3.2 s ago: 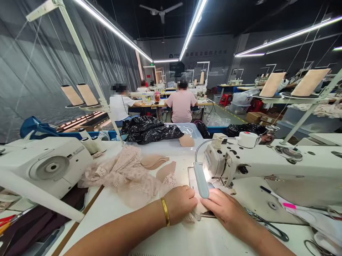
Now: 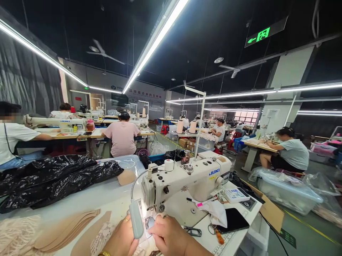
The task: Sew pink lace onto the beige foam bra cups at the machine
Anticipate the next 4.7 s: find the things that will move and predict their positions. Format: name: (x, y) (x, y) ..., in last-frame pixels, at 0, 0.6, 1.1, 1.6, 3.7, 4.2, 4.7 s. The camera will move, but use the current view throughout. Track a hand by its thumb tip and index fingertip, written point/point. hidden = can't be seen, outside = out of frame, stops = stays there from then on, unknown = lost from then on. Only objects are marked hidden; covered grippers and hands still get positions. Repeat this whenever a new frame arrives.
beige foam bra cup with pink lace attached: (145, 243) (146, 246) (145, 255) outside outside outside outside
left hand: (138, 233)/(144, 228) (140, 231)/(144, 232) (142, 239)/(140, 243) (142, 235)/(143, 234) outside outside outside
right hand: (157, 238)/(152, 237) (157, 235)/(151, 237) (159, 238)/(154, 248) (159, 240)/(157, 245) outside/(146, 250) unknown

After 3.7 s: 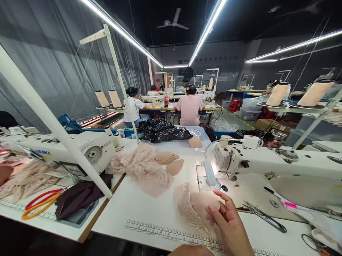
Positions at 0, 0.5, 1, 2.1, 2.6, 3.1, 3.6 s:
beige foam bra cup with pink lace attached: (200, 210) (207, 230) (207, 225) (208, 215) (208, 214) (210, 209) (215, 204)
left hand: outside (205, 208)/(207, 214) (201, 200)/(206, 208) (199, 190)/(207, 195) (207, 196)/(208, 196) (207, 200)/(212, 197) (208, 215)/(205, 213)

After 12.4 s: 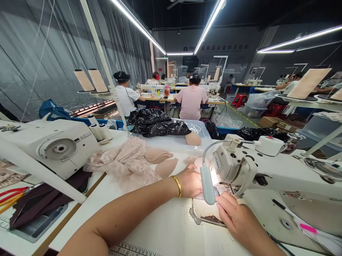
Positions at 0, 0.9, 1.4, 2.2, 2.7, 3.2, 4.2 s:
beige foam bra cup with pink lace attached: (200, 169) (194, 163) (196, 167) stops
pink lace piece: (139, 178) (139, 178) (145, 191) (171, 242) (178, 222) (181, 218) (189, 204)
beige foam bra cup: (166, 167) (166, 167) (166, 167) (166, 167) (169, 169) (176, 195) (192, 204)
left hand: (202, 189)/(199, 191) (197, 194)/(194, 190) (152, 228)/(147, 221) (153, 217)/(156, 221) (167, 181)/(168, 178) unknown
right hand: (220, 204)/(214, 204) (218, 225)/(218, 240) unknown

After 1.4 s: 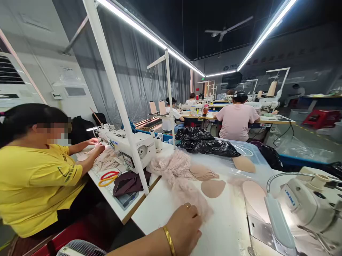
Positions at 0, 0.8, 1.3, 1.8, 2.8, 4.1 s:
pink lace piece: (191, 200) outside (230, 248) (235, 246) (246, 234) (227, 210)
beige foam bra cup: (213, 188) (213, 188) (216, 185) (228, 216) (251, 234) (270, 253)
left hand: (203, 238)/(198, 229) (208, 225)/(210, 231) (217, 196)/(218, 194) unknown

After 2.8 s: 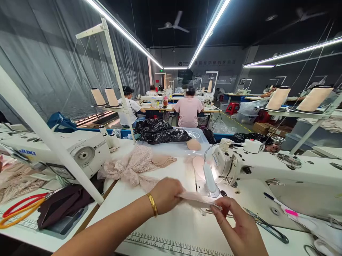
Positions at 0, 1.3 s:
pink lace piece: (196, 200) (186, 185)
beige foam bra cup: (198, 198) (210, 201)
left hand: (182, 196)/(181, 196) (208, 200)/(207, 199)
right hand: (216, 207)/(214, 209) (226, 203)/(213, 201)

